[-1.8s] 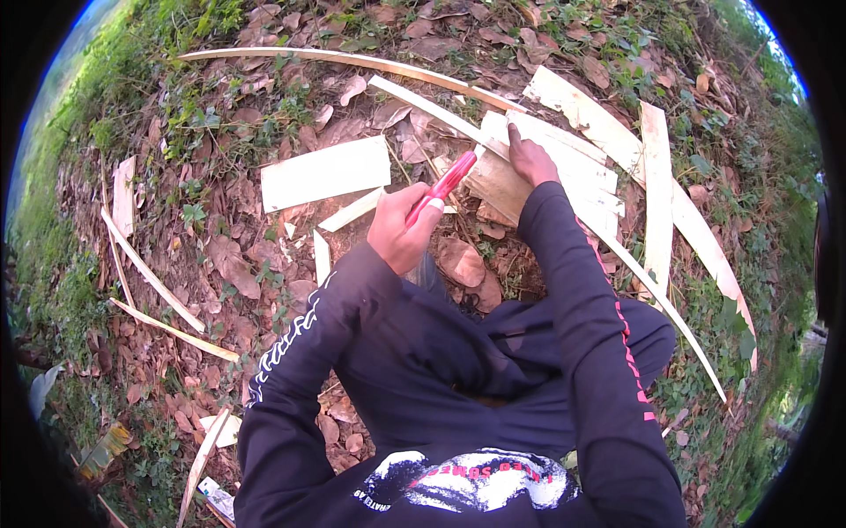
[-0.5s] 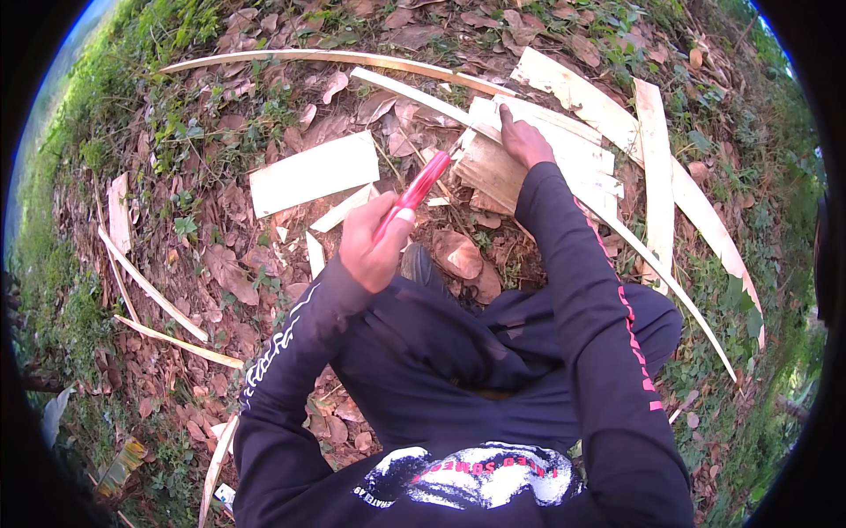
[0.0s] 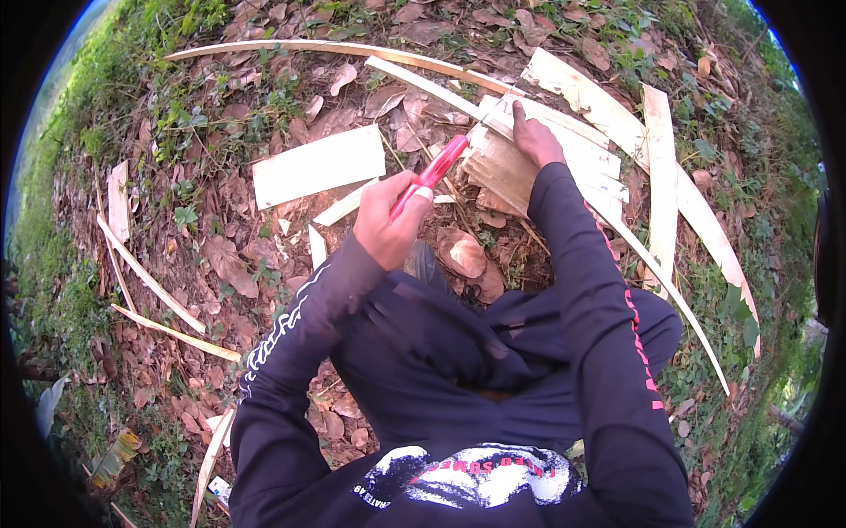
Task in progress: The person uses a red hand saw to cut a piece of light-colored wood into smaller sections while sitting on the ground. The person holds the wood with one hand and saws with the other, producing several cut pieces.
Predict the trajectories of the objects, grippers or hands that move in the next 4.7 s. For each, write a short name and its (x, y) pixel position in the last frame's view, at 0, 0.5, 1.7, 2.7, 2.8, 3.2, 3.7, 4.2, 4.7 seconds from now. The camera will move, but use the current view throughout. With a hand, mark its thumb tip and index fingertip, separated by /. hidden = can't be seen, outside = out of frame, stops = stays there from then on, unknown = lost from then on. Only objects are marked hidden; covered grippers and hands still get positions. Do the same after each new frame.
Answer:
red-handled hand saw: (460, 143) (457, 144) (413, 164) (442, 171) (450, 164) (478, 172) (447, 225) (436, 207) (429, 184)
long thin wood strip: (587, 195) (581, 201) (578, 206) (581, 194) (587, 195) (592, 194) (581, 226) (569, 205) (559, 190)
left hand: (419, 198)/(420, 208) (423, 200)/(421, 209) (364, 209)/(380, 220) (420, 199)/(394, 231) (426, 192)/(398, 223) (455, 260)/(446, 243) (423, 299)/(413, 294) (412, 278)/(404, 283) (399, 249)/(397, 256)
right hand: (513, 102)/(521, 128) (507, 107)/(515, 135) (503, 111)/(514, 137) (515, 109)/(520, 138) (523, 107)/(526, 136) (523, 109)/(525, 138) (512, 190)/(513, 172) (506, 141)/(517, 147) (470, 160)/(509, 126)

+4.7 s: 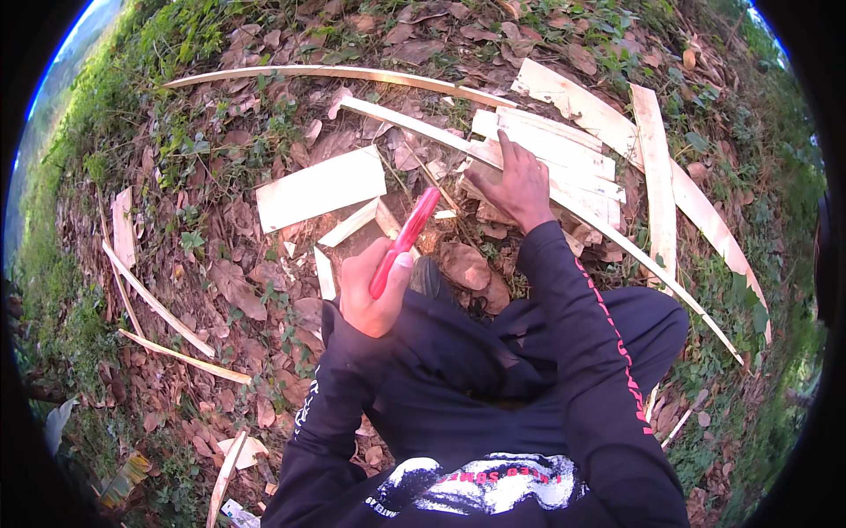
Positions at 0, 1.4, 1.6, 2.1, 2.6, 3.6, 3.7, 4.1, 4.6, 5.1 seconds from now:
red-handled hand saw: (432, 194) (412, 208) (429, 240) (406, 241) (459, 245) (578, 202) (575, 203) (578, 195) (578, 182) (561, 188)
long thin wood strip: (558, 195) (572, 224) (586, 240) (595, 249) (629, 241) (657, 220) (656, 219) (635, 204) (629, 197) (626, 194)
thick short wood block: (497, 194) (497, 194) (497, 194) (527, 224) (586, 225) (595, 202) (594, 202) (574, 191) stops
left hand: (407, 256)/(405, 265) (371, 268)/(381, 272) (388, 299)/(393, 298) (373, 314)/(382, 304) (414, 323)/(421, 313) (548, 261)/(543, 260) (546, 258)/(541, 258) (553, 251)/(547, 252) (560, 236)/(555, 238) (540, 233)/(544, 242)
right hand: (471, 172)/(506, 137) (531, 221)/(554, 184) (590, 259)/(599, 243) (569, 283)/(597, 228) (625, 273)/(642, 228) (621, 196)/(622, 183) (618, 197)/(619, 183) (596, 144)/(592, 160) (585, 141)/(583, 154) (589, 142)/(586, 157)

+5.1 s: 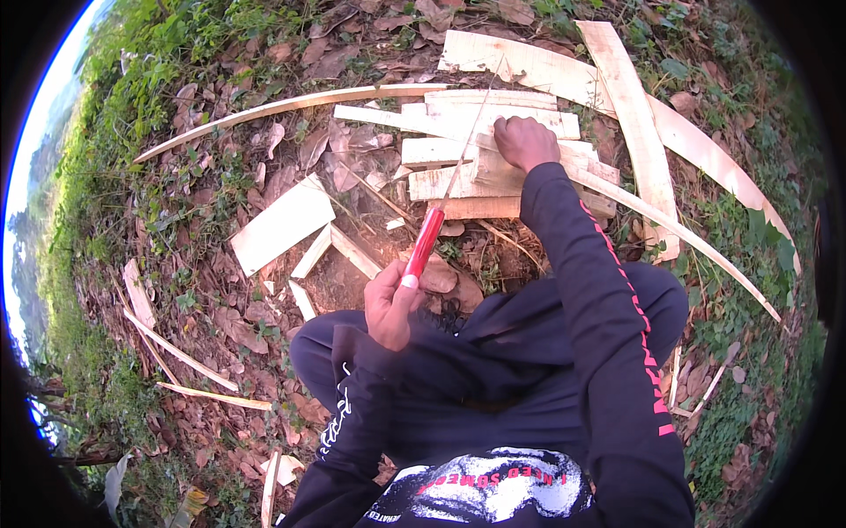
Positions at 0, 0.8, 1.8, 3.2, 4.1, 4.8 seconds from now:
red-handled hand saw: (436, 211) (439, 224) (425, 266) (481, 341) (499, 261) (487, 259)
long thin wood strip: (571, 172) hidden (579, 180) (599, 204) (591, 210) (585, 197)
left hand: (410, 276)/(423, 282) (411, 287)/(422, 293) (403, 328)/(412, 336) (483, 424)/(468, 429) (490, 338)/(482, 351) (478, 352)/(471, 359)

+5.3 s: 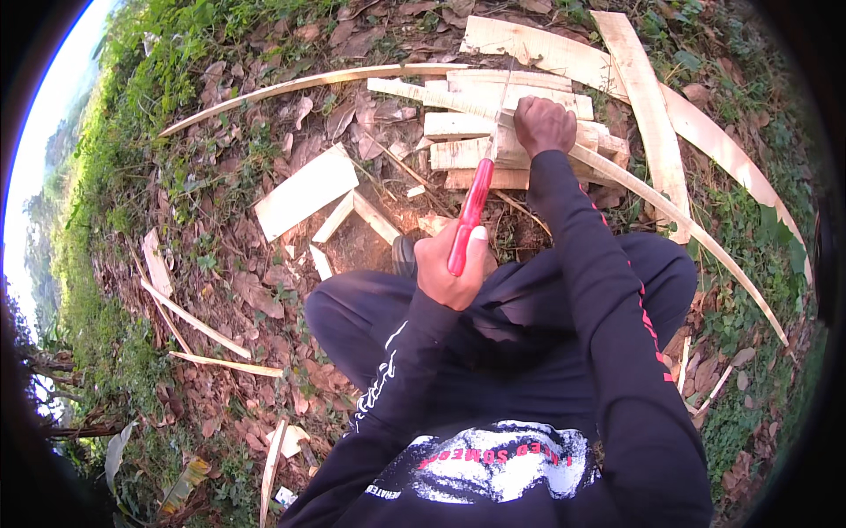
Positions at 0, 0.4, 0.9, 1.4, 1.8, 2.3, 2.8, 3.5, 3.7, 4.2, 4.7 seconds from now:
red-handled hand saw: (486, 162) (490, 142) (494, 175) (480, 210) (479, 216) (480, 202) (473, 230) (496, 155) (495, 171) (514, 260) (491, 225)
long thin wood strip: (587, 157) (591, 155) (600, 145) (593, 146) (594, 151) (594, 153) (591, 159) (595, 153) (598, 162) (621, 166) (603, 146)
left hand: (481, 228)/(482, 235) (487, 201)/(480, 222) (481, 242)/(477, 253) (466, 297)/(463, 312) (471, 294)/(469, 308) (469, 285)/(468, 298) (463, 297)/(460, 308) (488, 227)/(482, 238) (486, 242)/(486, 244) (506, 338)/(501, 346) (485, 311)/(481, 323)

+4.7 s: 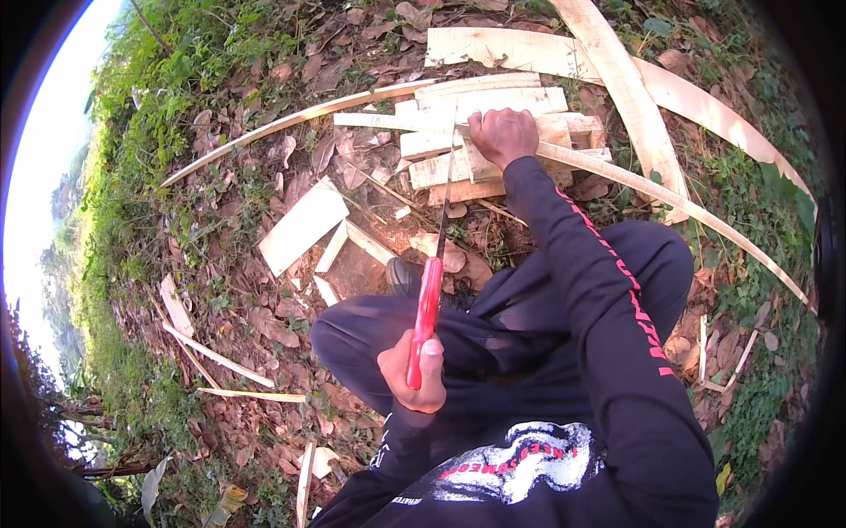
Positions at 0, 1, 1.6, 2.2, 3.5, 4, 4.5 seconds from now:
red-handled hand saw: (435, 261) (430, 292) (432, 337) (444, 323) (395, 317) (399, 343) (369, 346)
long thin wood strip: (563, 154) (548, 182) (552, 180) (545, 177) (546, 180) (530, 190) (548, 188)
left hand: (434, 342)/(439, 351) (434, 363)/(436, 369) (436, 402)/(439, 406) (442, 393)/(441, 398) (384, 390)/(391, 396) (391, 408)/(397, 408) (358, 411)/(374, 411)
right hand: (480, 117)/(492, 132) (475, 132)/(492, 139) (481, 130)/(493, 143) (476, 135)/(488, 137) (467, 135)/(480, 140) (491, 151)/(504, 137) (579, 163)/(596, 174)

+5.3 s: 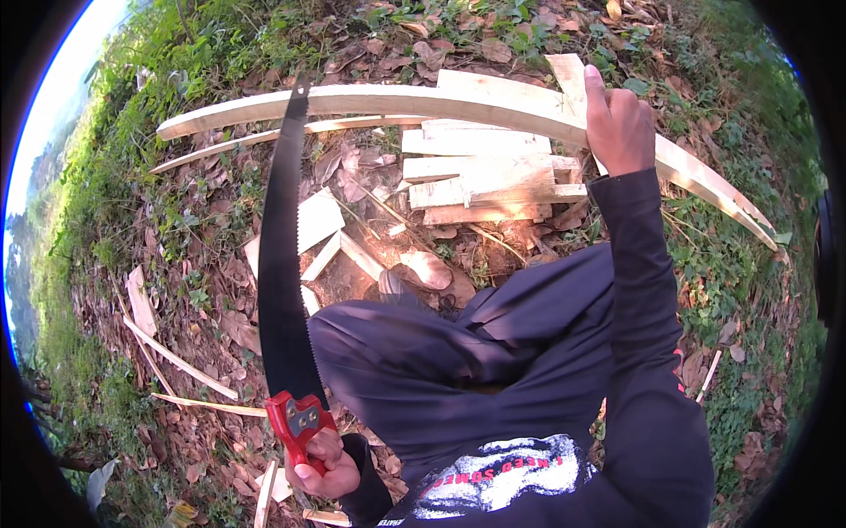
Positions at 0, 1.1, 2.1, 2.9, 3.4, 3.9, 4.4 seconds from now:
red-handled hand saw: (284, 323) (376, 334) (386, 364) (383, 345) (403, 381) (437, 451) (417, 452)
long thin wood strip: (529, 119) (515, 169) (475, 180) (507, 173) (560, 184) (593, 202) (571, 198)
left hand: (289, 469)/(316, 448) (384, 401)/(392, 415) (411, 441)/(404, 441) (400, 418)/(401, 417) (416, 457)/(417, 457) (470, 512)/(461, 499) (438, 506)/(442, 498)
right hand: (585, 64)/(595, 112) (479, 123)/(493, 130) (448, 146)/(463, 156) (440, 149)/(457, 162) (467, 179)/(476, 174) (466, 186)/(479, 179) (562, 178)/(572, 187)

